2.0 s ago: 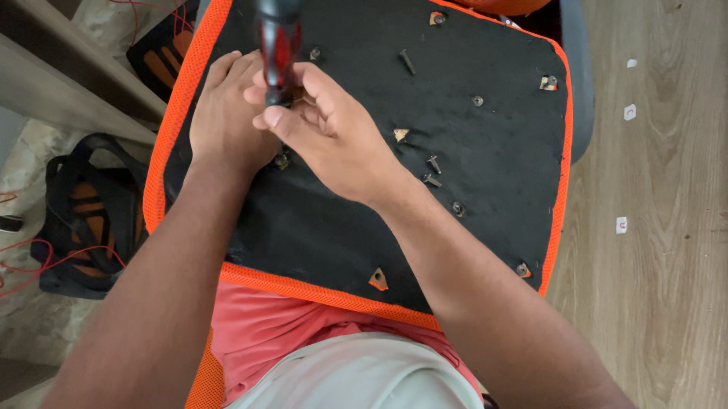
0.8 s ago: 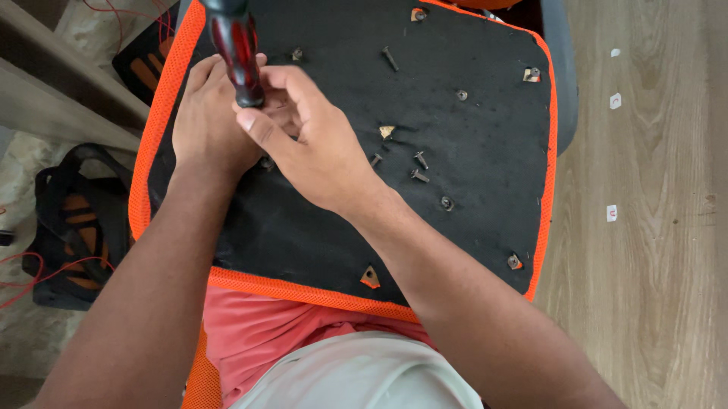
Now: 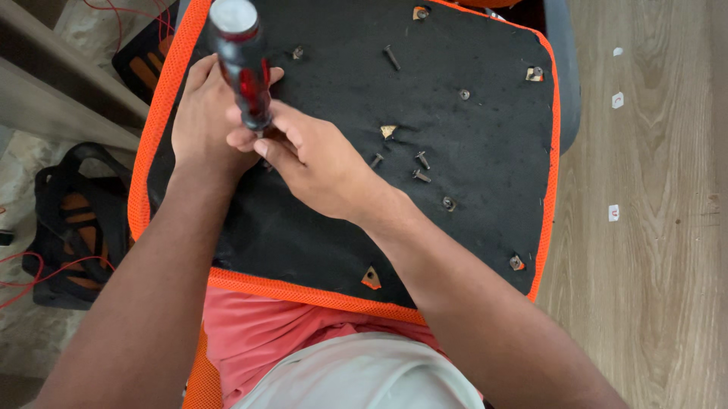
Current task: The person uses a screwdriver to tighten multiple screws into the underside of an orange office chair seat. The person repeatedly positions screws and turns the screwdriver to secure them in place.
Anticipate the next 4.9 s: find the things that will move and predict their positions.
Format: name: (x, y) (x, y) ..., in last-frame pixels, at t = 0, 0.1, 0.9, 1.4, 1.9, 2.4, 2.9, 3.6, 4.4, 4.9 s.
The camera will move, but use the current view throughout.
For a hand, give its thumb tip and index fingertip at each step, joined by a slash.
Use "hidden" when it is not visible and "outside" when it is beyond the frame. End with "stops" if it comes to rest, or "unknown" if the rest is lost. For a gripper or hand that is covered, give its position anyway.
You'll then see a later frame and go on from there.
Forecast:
red and black screwdriver: (251, 91) (246, 90) (247, 83) (264, 94) (252, 110) (255, 117) (265, 90) (260, 109) (239, 113) (267, 104)
left hand: (274, 107)/(276, 76) (272, 106)/(277, 76) (255, 121)/(267, 81) (253, 120)/(252, 98) (257, 122)/(262, 89) (255, 116)/(255, 93) (261, 113)/(261, 91) (261, 115)/(256, 91) (259, 103)/(268, 82) (263, 116)/(261, 90)
right hand: (259, 145)/(239, 118) (255, 143)/(242, 123) (256, 152)/(245, 138) (259, 155)/(248, 145) (255, 160)/(256, 147) (252, 164)/(261, 146) (256, 155)/(255, 138) (255, 156)/(263, 146) (254, 162)/(268, 150) (259, 161)/(259, 148)

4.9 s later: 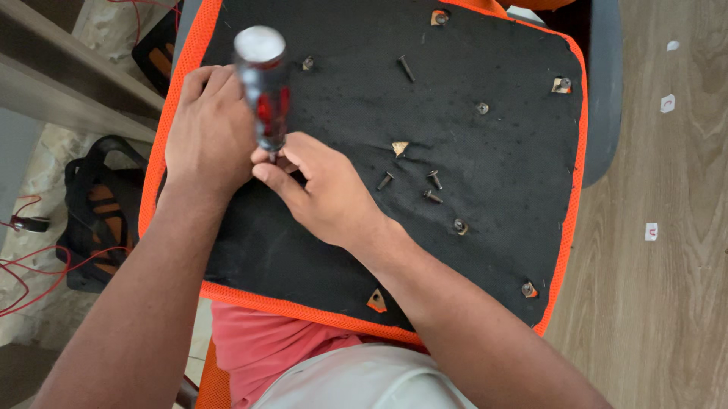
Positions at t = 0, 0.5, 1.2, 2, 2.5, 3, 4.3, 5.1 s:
red and black screwdriver: (268, 114) (244, 113) (258, 122) (251, 98) (245, 105) (259, 101) (253, 116) (266, 112)
left hand: (269, 122)/(267, 95) (266, 113)/(276, 86) (267, 118)/(273, 87) (267, 119)/(279, 83) stops
right hand: (261, 173)/(261, 159) (266, 172)/(257, 157) (259, 175)/(260, 159) (263, 163)/(267, 146) (265, 167)/(268, 154) (263, 163)/(272, 151) (258, 172)/(276, 162) (265, 163)/(258, 151)

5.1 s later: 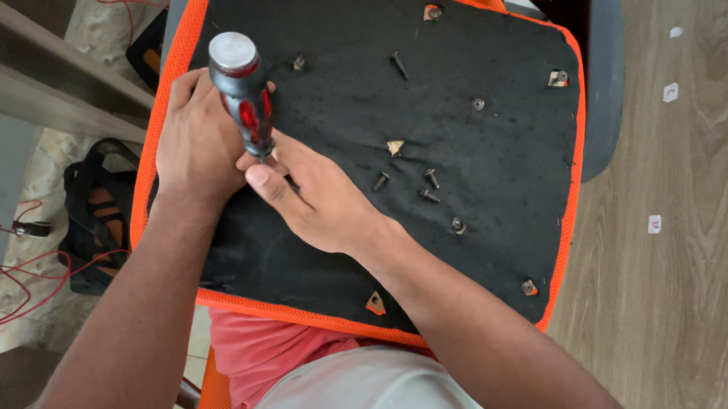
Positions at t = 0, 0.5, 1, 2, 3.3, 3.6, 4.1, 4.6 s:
red and black screwdriver: (251, 119) (229, 118) (234, 108) (254, 112) (208, 125) (208, 125) (201, 134) (246, 133)
left hand: (264, 128)/(267, 89) (273, 131)/(270, 90) (276, 132)/(270, 93) (265, 124)/(252, 116) (263, 127)/(251, 106) (267, 121)/(249, 101) (268, 124)/(240, 88) (240, 122)/(250, 97)
right hand: (252, 171)/(247, 158) (251, 162)/(242, 111) (239, 158)/(252, 124) (258, 152)/(236, 109) (205, 151)/(185, 92) (194, 157)/(193, 89) (200, 179)/(185, 106) (200, 168)/(187, 166)

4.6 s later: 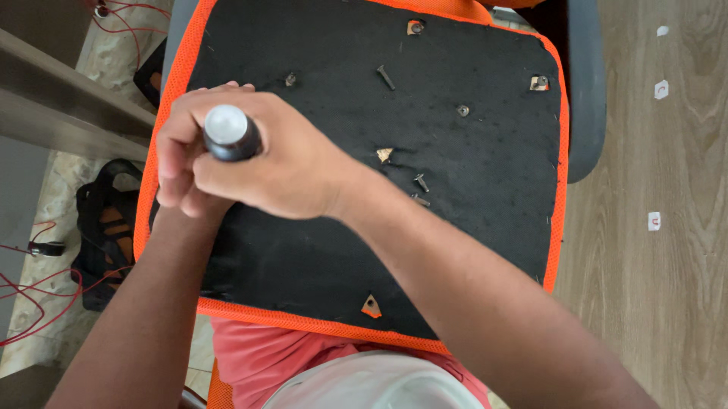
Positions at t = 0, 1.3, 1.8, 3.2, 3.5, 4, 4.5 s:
red and black screwdriver: (234, 136) (170, 195) (191, 187) (184, 223) (194, 206) (189, 182) (221, 146)
left hand: (228, 129)/(237, 105) (248, 117)/(247, 103) (257, 140)/(250, 104) (257, 129)/(253, 101) (253, 138)/(248, 112) (247, 156)/(251, 119) (245, 132)/(247, 103)
right hand: (189, 170)/(177, 168) (105, 251)/(102, 194) (111, 180)/(174, 206) (129, 278)/(192, 238) (121, 202)/(166, 209) (145, 237)/(164, 217) (140, 153)/(178, 173)

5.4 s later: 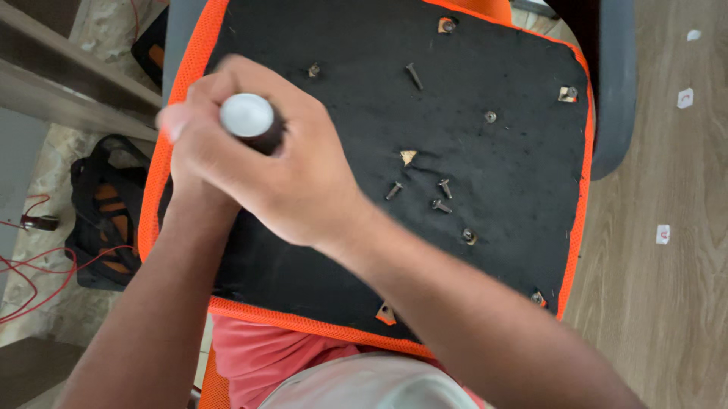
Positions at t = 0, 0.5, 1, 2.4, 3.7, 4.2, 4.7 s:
red and black screwdriver: (256, 125) (271, 145) (433, 135) (560, 49) (543, 30) outside (551, 1)
dark metal screw: (490, 116) (490, 116) hidden (503, 92) (497, 98) (493, 96) (489, 94)
left hand: (236, 93)/(252, 88) (273, 116)/(261, 83) (334, 115)/(344, 94) (473, 100)/(466, 93) (465, 105)/(461, 95) (467, 105)/(467, 91) (461, 93)/(460, 92)
right hand: (185, 135)/(210, 138) (196, 132)/(216, 164) (460, 51)/(445, 96) outside outside (518, 14)/outside (498, 63)/(491, 42)

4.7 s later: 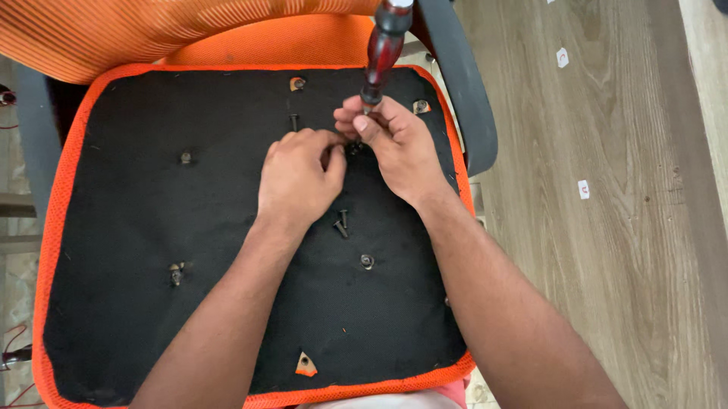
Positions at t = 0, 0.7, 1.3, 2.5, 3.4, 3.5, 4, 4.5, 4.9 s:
red and black screwdriver: (379, 68) (377, 66) (381, 65) (367, 65) (366, 72) (361, 76) (376, 80) (376, 69) (368, 71)
right hand: (359, 120)/(348, 106) (350, 125)/(358, 118) (359, 124)/(353, 110) (354, 125)/(349, 114) (352, 126)/(345, 118) (348, 128)/(351, 124) (349, 129)/(356, 122) (348, 126)/(348, 113) (346, 128)/(351, 117)

